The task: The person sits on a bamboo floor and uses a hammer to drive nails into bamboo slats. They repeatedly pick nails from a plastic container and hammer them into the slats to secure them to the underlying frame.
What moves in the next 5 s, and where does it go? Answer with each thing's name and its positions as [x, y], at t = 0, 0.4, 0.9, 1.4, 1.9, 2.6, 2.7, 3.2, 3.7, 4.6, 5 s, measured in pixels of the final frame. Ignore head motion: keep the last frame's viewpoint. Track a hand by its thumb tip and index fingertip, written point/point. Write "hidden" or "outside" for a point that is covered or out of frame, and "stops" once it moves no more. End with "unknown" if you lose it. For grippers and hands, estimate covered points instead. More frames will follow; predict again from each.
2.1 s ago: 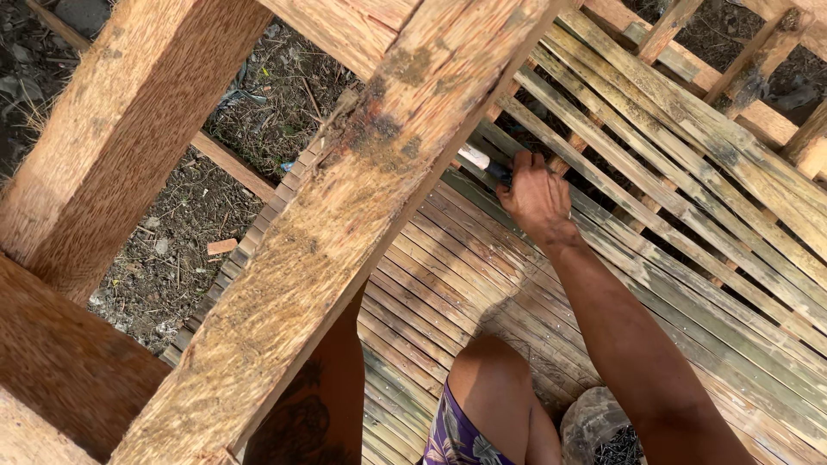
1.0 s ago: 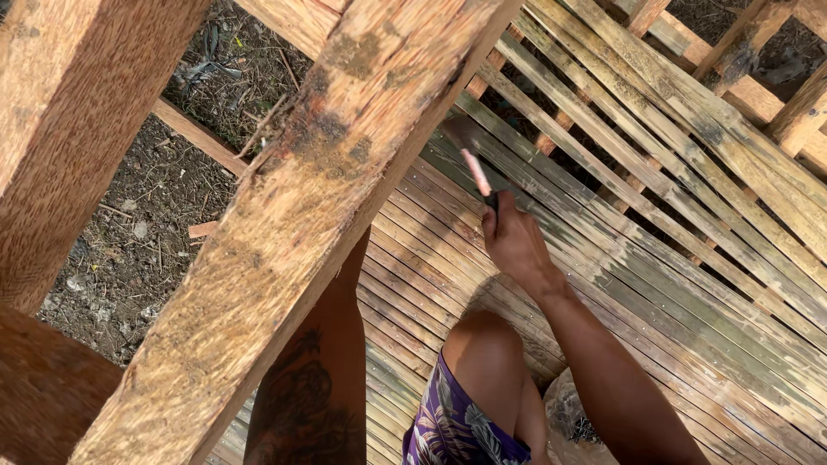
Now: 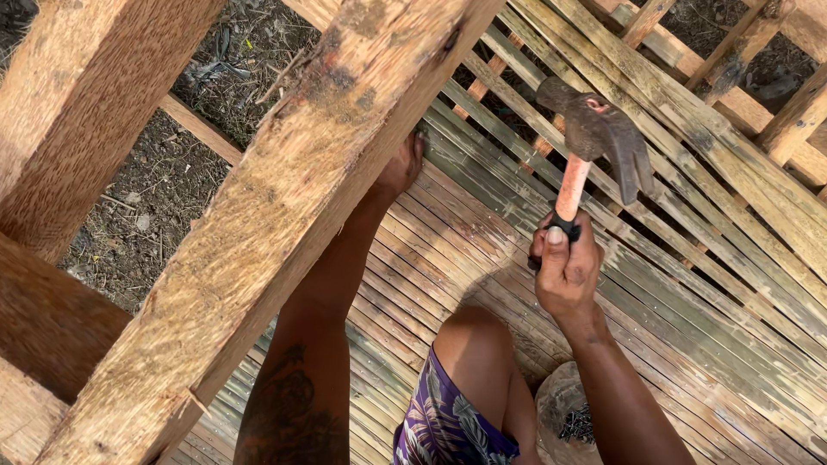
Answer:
claw hammer with pink and black handle: [576, 174] [471, 162] [515, 192] [653, 363] [645, 384] [654, 312] [656, 310] [639, 306] [656, 312] [656, 323] [688, 338]
left hand: [419, 148]/[412, 124] [423, 140]/[421, 106] [414, 129]/[416, 83] [578, 437]/[576, 431] [576, 439]/[586, 435] [587, 247]/[589, 243] [587, 247]/[589, 242] [599, 248]/[605, 238] [591, 255]/[589, 248] [564, 246]/[556, 205] [548, 243]/[555, 200]
right hand: [556, 227]/[550, 228] [486, 198]/[491, 206] [526, 237]/[531, 238] [644, 398]/[638, 394] [641, 421]/[637, 419] [656, 360]/[650, 353] [658, 353]/[653, 347] [641, 348]/[638, 345] [655, 357]/[651, 350] [659, 348]/[651, 333] [670, 355]/[656, 338]

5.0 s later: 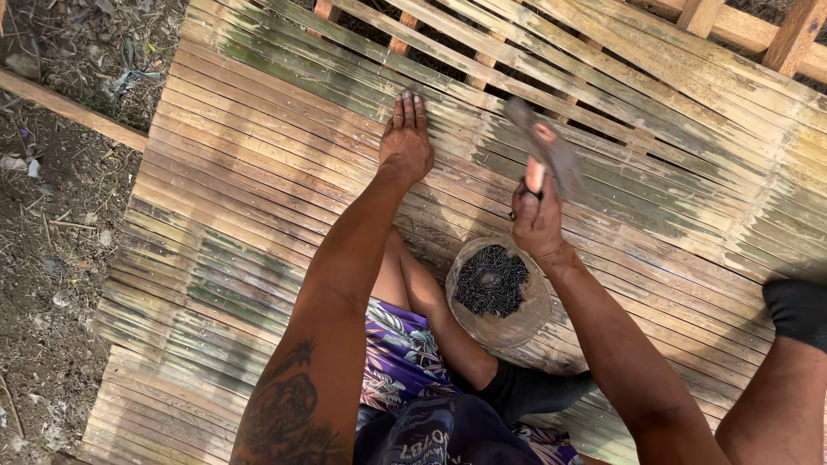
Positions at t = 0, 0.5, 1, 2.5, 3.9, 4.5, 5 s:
claw hammer with pink and black handle: [536, 168] [487, 150] [490, 157] [467, 147] [374, 119] [466, 127] [382, 116]
left hand: [423, 141]/[414, 97] [414, 135]/[414, 88] [417, 139]/[422, 99] [364, 97]/[364, 90] [347, 108]/[335, 68] stops
right hand: [520, 188]/[517, 182] [504, 178]/[505, 178] [507, 190]/[513, 196] [480, 183]/[494, 192] [392, 145]/[394, 149] [389, 141]/[394, 137] [398, 146]/[407, 145]

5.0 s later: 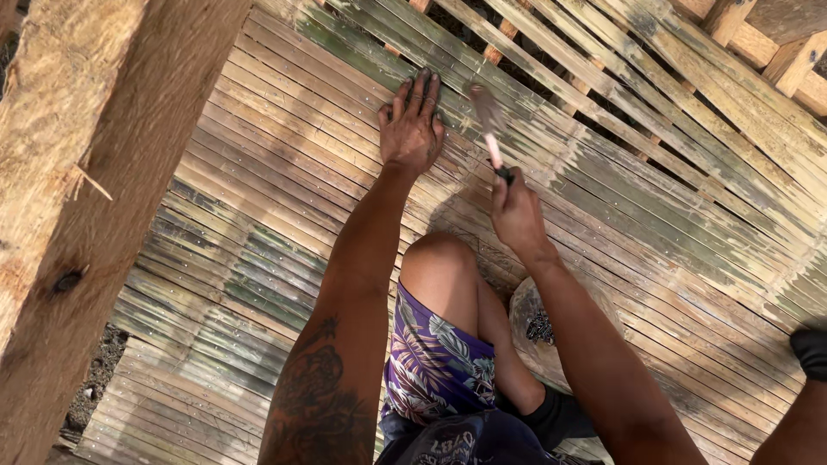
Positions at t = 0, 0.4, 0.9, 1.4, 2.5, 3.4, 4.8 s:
claw hammer with pink and black handle: [491, 142] [564, 160] [599, 200] [559, 151] [342, 14] [364, 32] [686, 295]
left hand: [432, 128]/[434, 81] [502, 174]/[490, 185] [540, 313]/[538, 307] [567, 318]/[575, 307] [289, 29]/[273, 18] [340, 122]/[322, 108] [560, 310]/[574, 300]
right hand: [507, 175]/[507, 173] [569, 206]/[578, 212] [596, 248]/[605, 255] [569, 200]/[581, 209] [360, 49]/[362, 53] [339, 47]/[346, 46] [667, 328]/[660, 332]

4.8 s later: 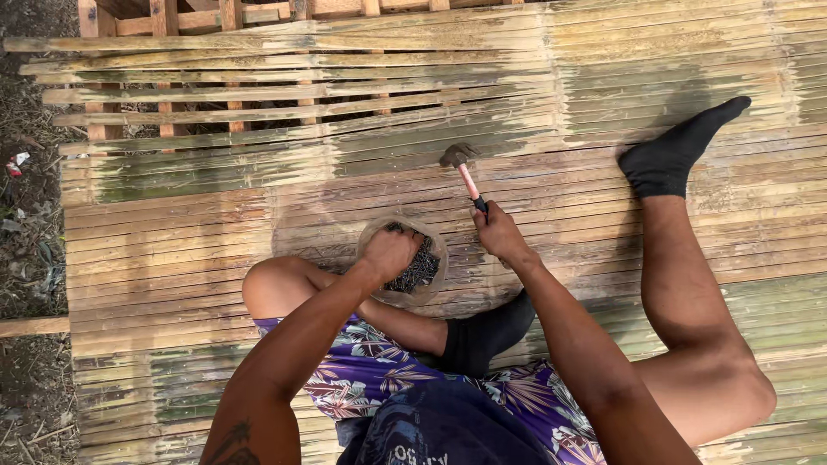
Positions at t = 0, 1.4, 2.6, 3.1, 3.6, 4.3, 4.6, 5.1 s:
claw hammer with pink and black handle: [468, 180] [564, 114] [569, 102] [579, 111] [546, 142] [481, 181] stops
left hand: [408, 255]/[415, 240] [520, 114]/[517, 108] [488, 161]/[487, 126] [481, 160]/[484, 132] [487, 162]/[481, 155] [418, 251]/[426, 247] [417, 250]/[423, 247] [420, 236]/[426, 227]
right hand: [474, 210]/[482, 216] [558, 153]/[559, 154] [565, 135]/[567, 150] [567, 147]/[564, 161] [542, 171]/[542, 186] [487, 209]/[494, 218] [487, 211]/[492, 221] [485, 207]/[486, 219]

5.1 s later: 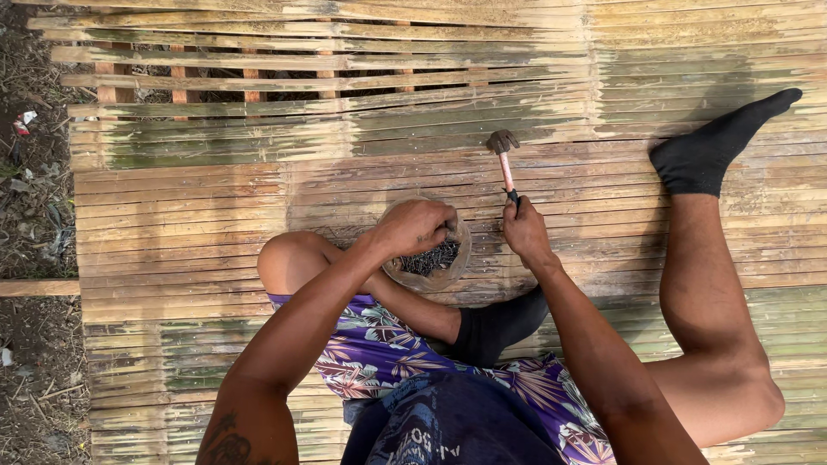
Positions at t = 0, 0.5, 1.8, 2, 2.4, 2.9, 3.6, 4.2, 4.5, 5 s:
claw hammer with pink and black handle: [505, 169] [471, 152] [441, 150] [437, 155] [407, 159] [375, 147] [397, 158] [467, 142] [469, 146] [442, 139]
long greenish bamboo slat: hidden [278, 94] [278, 94] [278, 94] [221, 108] [215, 101] [232, 109] [284, 99] stops
small dark nail: [451, 227] [419, 118] hidden hidden hidden hidden hidden hidden hidden hidden
left hand: [441, 231]/[448, 222] [416, 124]/[413, 117] [366, 149]/[359, 130] [343, 146]/[331, 115] [323, 148]/[316, 121] [323, 147]/[319, 116] [329, 149]/[316, 109] [395, 119]/[382, 82] stops
right hand: [509, 202]/[509, 213] [482, 183]/[487, 189] [460, 173]/[467, 169] [448, 178]/[457, 175] [426, 177]/[434, 170] [392, 157]/[410, 149] [411, 162]/[429, 156] [478, 161]/[485, 170] [458, 153]/[461, 147] [453, 150]/[459, 156]

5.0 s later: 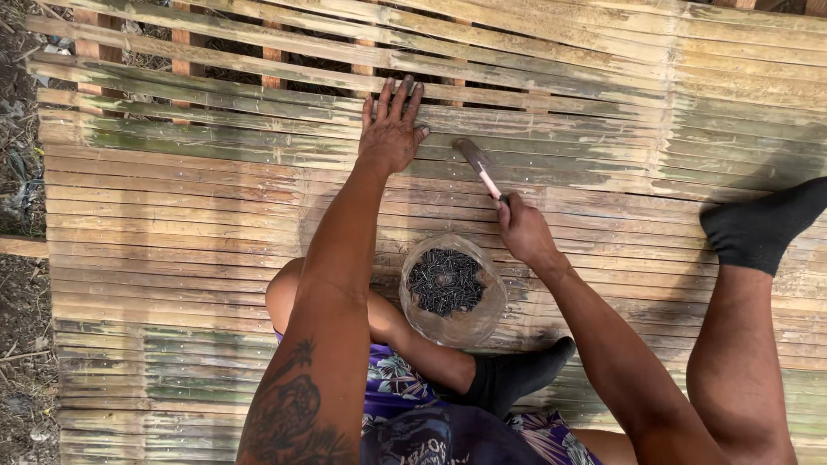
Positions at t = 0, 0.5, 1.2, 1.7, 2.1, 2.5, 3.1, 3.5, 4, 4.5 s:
claw hammer with pink and black handle: [487, 180] [499, 179] [514, 216] [522, 224] [522, 222] [539, 210] [564, 180] [562, 160] [553, 163] [544, 179]
small dark nail: hidden hidden hidden hidden hidden [470, 271] [529, 127] hidden hidden hidden
left hand: [429, 131]/[420, 90] [428, 134]/[421, 89] [452, 273]/[457, 268] [441, 272]/[454, 259] [450, 279]/[456, 266] [466, 277]/[478, 265] [527, 129]/[527, 119] [521, 137]/[519, 128] [471, 160]/[471, 110] [474, 163]/[472, 115]
right hand: [500, 198]/[503, 200] [502, 204]/[511, 210] [523, 244]/[525, 252] [526, 248]/[526, 257] [527, 247]/[527, 256] [538, 237]/[533, 249] [561, 217]/[565, 212] [561, 196]/[565, 205] [548, 195]/[551, 202] [549, 205]/[555, 211]

